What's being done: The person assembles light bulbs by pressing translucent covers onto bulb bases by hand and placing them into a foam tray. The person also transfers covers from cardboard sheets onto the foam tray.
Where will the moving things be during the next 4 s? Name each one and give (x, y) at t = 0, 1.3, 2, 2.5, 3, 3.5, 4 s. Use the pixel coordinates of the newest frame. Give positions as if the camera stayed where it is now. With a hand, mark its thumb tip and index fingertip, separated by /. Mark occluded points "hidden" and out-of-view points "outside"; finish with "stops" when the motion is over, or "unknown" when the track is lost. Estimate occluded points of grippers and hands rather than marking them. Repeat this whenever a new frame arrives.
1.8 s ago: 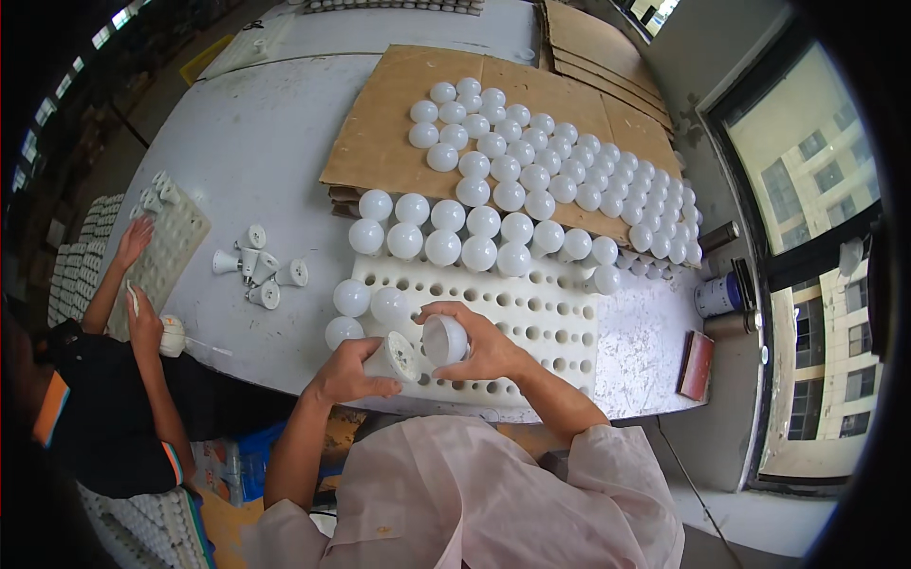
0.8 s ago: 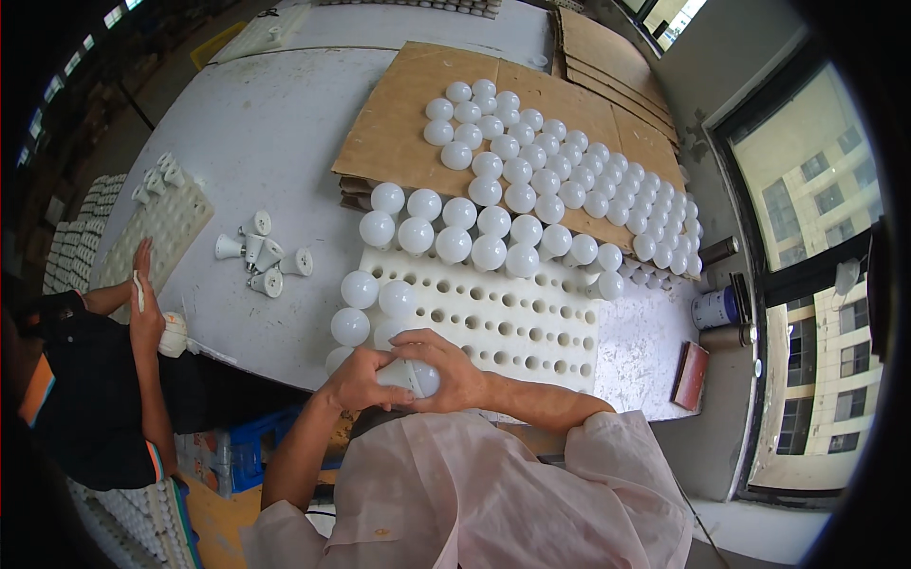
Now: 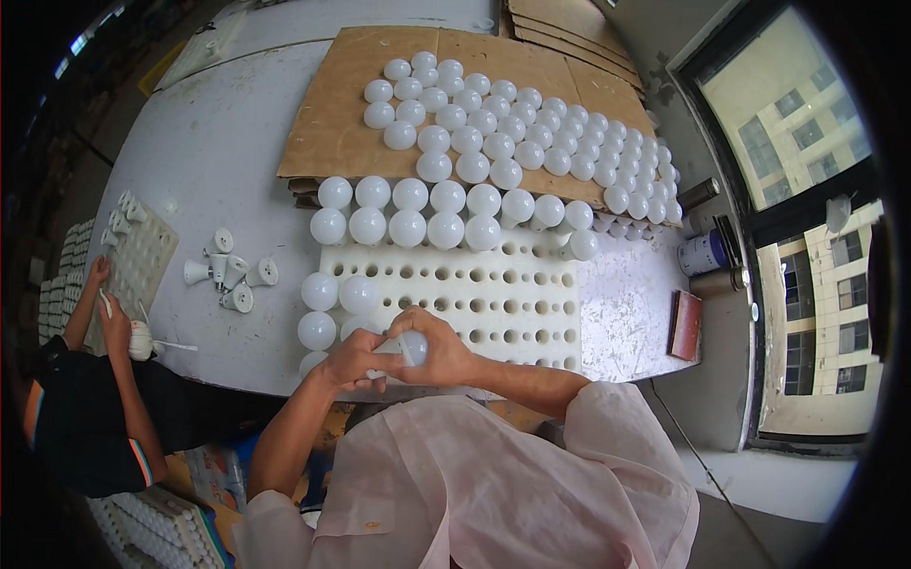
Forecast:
translucent bulb cover: (411, 349) (530, 238) (524, 238) stops
translucent bulb cover: (434, 166) (434, 166) (440, 167) (480, 245) (445, 303) (418, 344) (401, 365)
white bulb base: (239, 299) (239, 299) (239, 299) (252, 313) (281, 332) (372, 360) (365, 370)
left hand: (399, 361)/(400, 361) (376, 329)/(385, 324) (252, 332)/(240, 311) (254, 334)/(242, 314) (299, 364)/(307, 326) (384, 385)/(386, 366) (389, 396)/(384, 376)
right hand: (402, 373)/(396, 336) (516, 250)/(543, 220) (437, 181)/(447, 151) (504, 248)/(481, 218) (443, 342)/(432, 282) (417, 383)/(394, 322) (402, 397)/(375, 339)

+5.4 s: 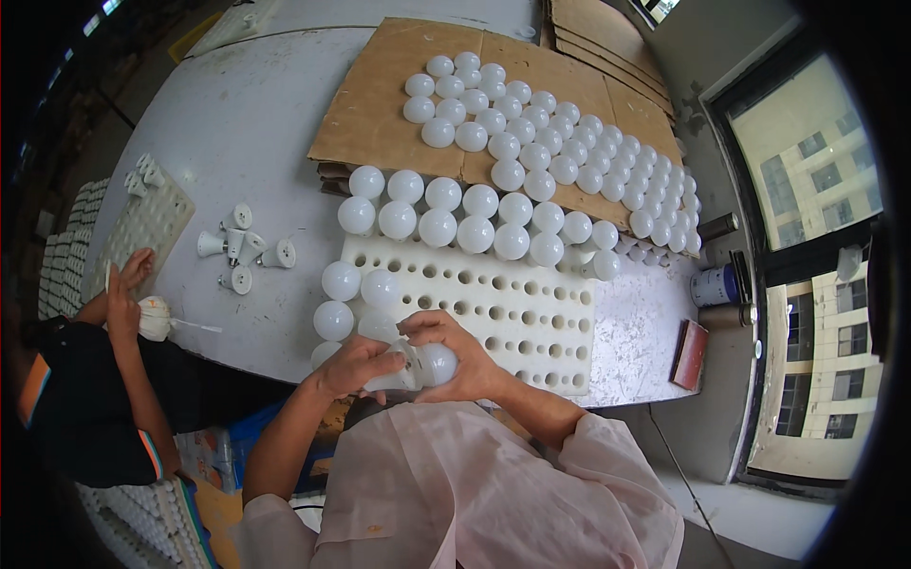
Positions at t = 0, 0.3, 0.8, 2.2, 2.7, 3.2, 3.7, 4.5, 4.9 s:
translucent bulb cover: (436, 364) (430, 367) (421, 372) (432, 387) (429, 327) (594, 262) (588, 260) (579, 257) (579, 257)
white bulb base: (397, 370) (395, 373) (392, 368) (408, 382) (411, 357) hidden hidden hidden hidden
translucent bulb cover: (539, 185) (539, 185) (539, 185) (539, 185) (539, 185) (539, 185) (539, 185) (520, 271) (499, 291)
white bulb base: (238, 280) (238, 280) (238, 280) (238, 280) (238, 280) (238, 280) (238, 280) (232, 310) (232, 320)
left hand: (400, 357)/(405, 371) (405, 362)/(402, 376) (414, 374)/(415, 367) (424, 398)/(418, 367) (399, 306)/(448, 339) (415, 360)/(428, 352) (351, 350)/(355, 338) (225, 315)/(227, 292) (249, 330)/(236, 318)
right hand: (417, 402)/(409, 345) (413, 405)/(403, 350) (405, 402)/(394, 345) (421, 395)/(414, 374) (425, 369)/(433, 297) (573, 272)/(613, 253) (536, 206)/(557, 183) (528, 302)/(528, 248) (492, 330)/(493, 262)

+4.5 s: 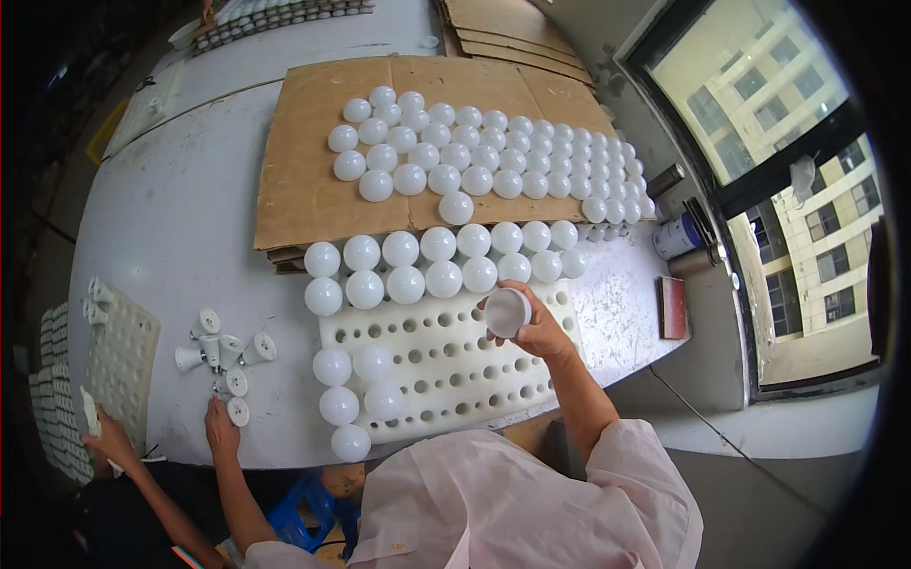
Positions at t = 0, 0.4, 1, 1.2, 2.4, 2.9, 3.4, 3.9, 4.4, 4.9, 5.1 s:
translucent bulb cover: (505, 313) (492, 339) (445, 401) (442, 412) (435, 445) (443, 451) (445, 454) (452, 450) (447, 354) (420, 357) (420, 357)
white bulb base: (236, 411) (243, 426) (414, 452) (423, 457) (423, 467) (435, 471) (439, 479) (454, 486) (433, 378) hidden hidden
left hand: (229, 415)/(223, 392) (259, 426)/(242, 417) (413, 455)/(403, 420) (420, 457)/(409, 422) (431, 449)/(417, 439) (436, 455)/(422, 444) (436, 452)/(422, 437) (437, 440)/(432, 437) (376, 443)/(370, 427) (234, 427)/(220, 402) (237, 421)/(230, 394)
right hand: (519, 335)/(503, 279) (495, 373)/(475, 305) (448, 435)/(419, 378) (448, 445)/(413, 393) (437, 452)/(406, 424) (440, 462)/(409, 437) (442, 459)/(409, 443) (439, 464)/(421, 448) (440, 373)/(434, 336) (412, 315)/(407, 282) (406, 244)/(405, 211)

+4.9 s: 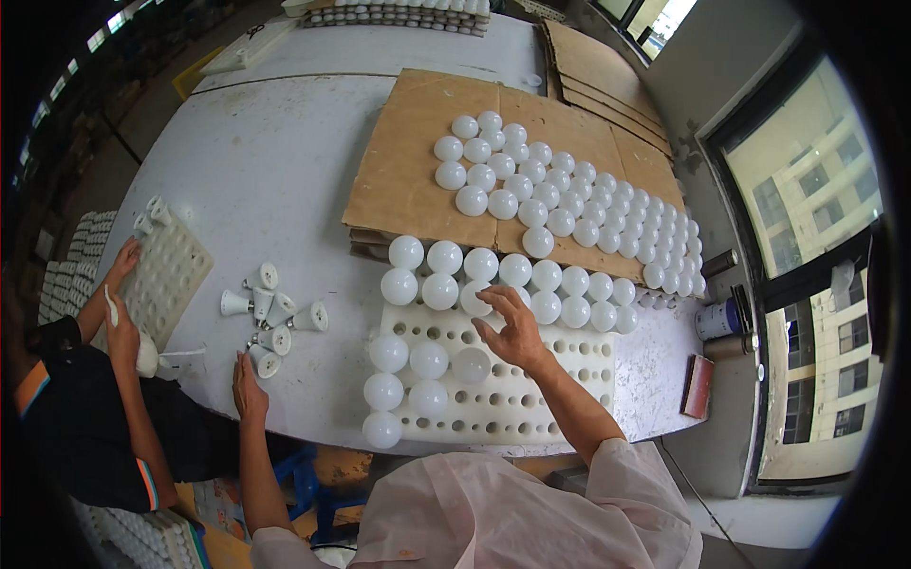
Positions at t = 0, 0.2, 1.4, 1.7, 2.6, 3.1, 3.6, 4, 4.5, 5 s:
translucent bulb cover: (471, 201) (471, 201) (511, 401) (503, 416) (488, 444) (457, 429) (425, 433) stops
white bulb base: (265, 364) (265, 364) (460, 416) (459, 423) (461, 443) (437, 432) hidden hidden hidden hidden
translucent bulb cover: (450, 175) (450, 175) (450, 175) (450, 175) (450, 175) (450, 175) (450, 175) (450, 175) (474, 181) (512, 354)
white bulb base: hidden hidden hidden hidden hidden hidden (280, 337) (273, 373) (285, 378) (394, 392)
left hand: (254, 383)/(249, 355) (259, 378)/(261, 351) (464, 445)/(461, 414) (467, 452)/(461, 422) (476, 458)/(466, 440) (348, 379)/(343, 370) (275, 358)/(268, 338) (259, 384)/(256, 360) (288, 395)/(271, 376) (397, 420)/(402, 393)
right hand: (478, 327)/(482, 295) (487, 261)/(494, 231) (501, 439)/(493, 374) (496, 451)/(481, 391) (475, 459)/(470, 434) (460, 443)/(447, 426) (443, 427)/(423, 413) (478, 226)/(477, 195) (468, 195)/(476, 173) (511, 388)/(502, 329)

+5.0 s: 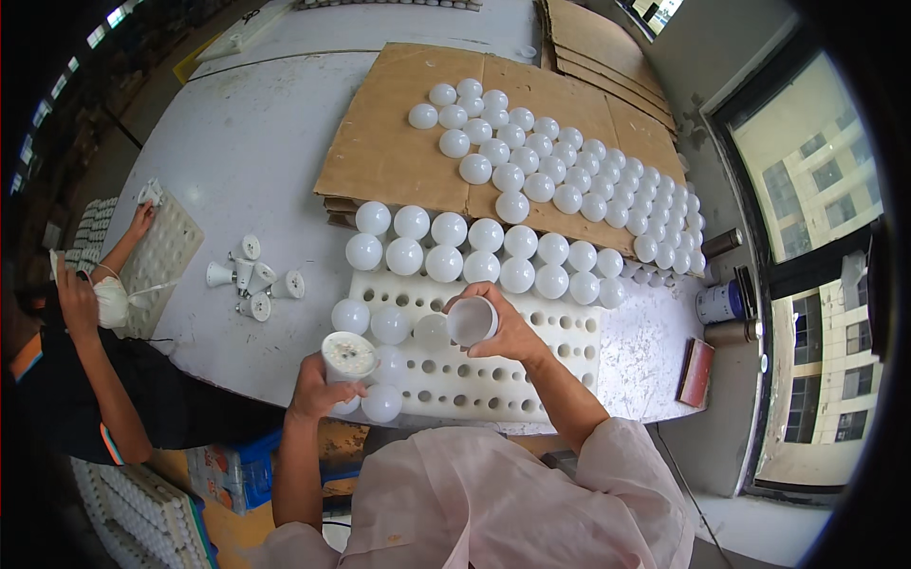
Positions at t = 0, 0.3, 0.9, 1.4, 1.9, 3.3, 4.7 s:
translucent bulb cover: (471, 321) (471, 366) (443, 394) (448, 409) (466, 392) (476, 339) (476, 339)
white bulb base: (347, 358) (419, 377) (414, 394) (418, 404) (433, 402) hidden hidden
translucent bulb cover: (443, 95) (443, 95) (443, 95) (443, 95) (443, 95) (439, 100) (466, 323)
white bulb base: (256, 306) (256, 306) (256, 306) (256, 306) (256, 306) (292, 345) (397, 355)
left hand: (348, 386)/(357, 360) (420, 407)/(423, 374) (425, 422)/(419, 393) (435, 421)/(430, 402) (437, 397)/(442, 401) (288, 357)/(276, 332) (395, 378)/(408, 355)
right hand: (464, 357)/(458, 294) (464, 406)/(450, 340) (446, 425)/(425, 361) (433, 425)/(424, 394) (456, 413)/(465, 364) (420, 112)/(436, 95) (463, 366)/(455, 300)

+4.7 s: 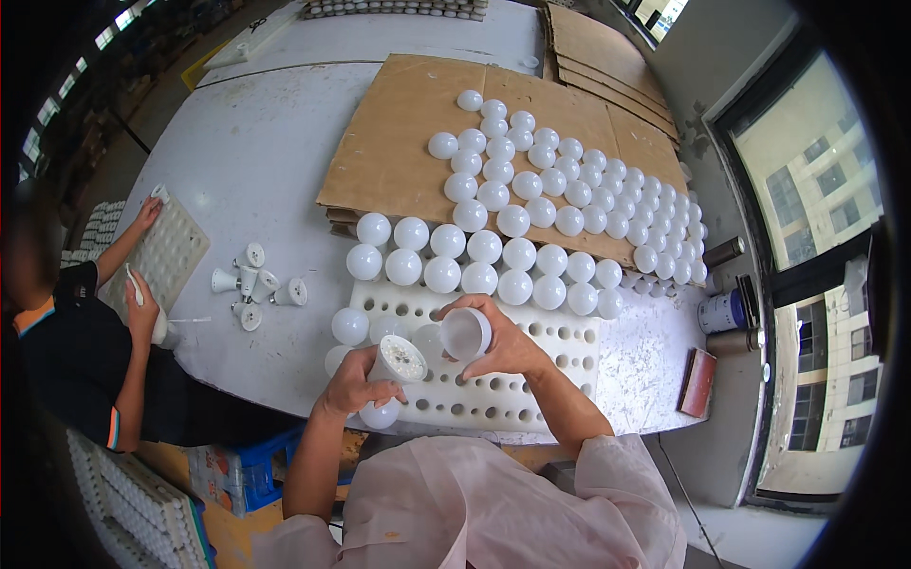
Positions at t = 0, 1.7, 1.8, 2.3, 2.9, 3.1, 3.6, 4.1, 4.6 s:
translucent bulb cover: (464, 333) (442, 427) (444, 421) (542, 362) (513, 353) stops
white bulb base: (396, 363) (423, 436) (426, 430) (524, 362) hidden hidden hidden hidden hidden
translucent bulb cover: (470, 215) (470, 215) (470, 215) (470, 215) (470, 215) (476, 214) (535, 247) (544, 323) (479, 377)
white bulb base: (249, 316) (249, 316) (249, 316) (249, 316) (249, 316) (249, 316) (249, 316) (267, 341) (427, 384)
left hand: (392, 386)/(407, 364) (432, 440)/(424, 421) (434, 434)/(426, 421) (393, 402)/(394, 382) (301, 359)/(301, 353) (266, 351)/(258, 335) (248, 344)/(244, 320) (284, 350)/(272, 332) (426, 414)/(429, 383)
right hand: (460, 375)/(453, 310) (427, 437)/(421, 415) (426, 435)/(423, 410) (509, 380)/(532, 344) (489, 242)/(496, 215) (471, 227)/(485, 200) (554, 256)/(541, 227) (535, 354)/(540, 293) (466, 411)/(461, 351)

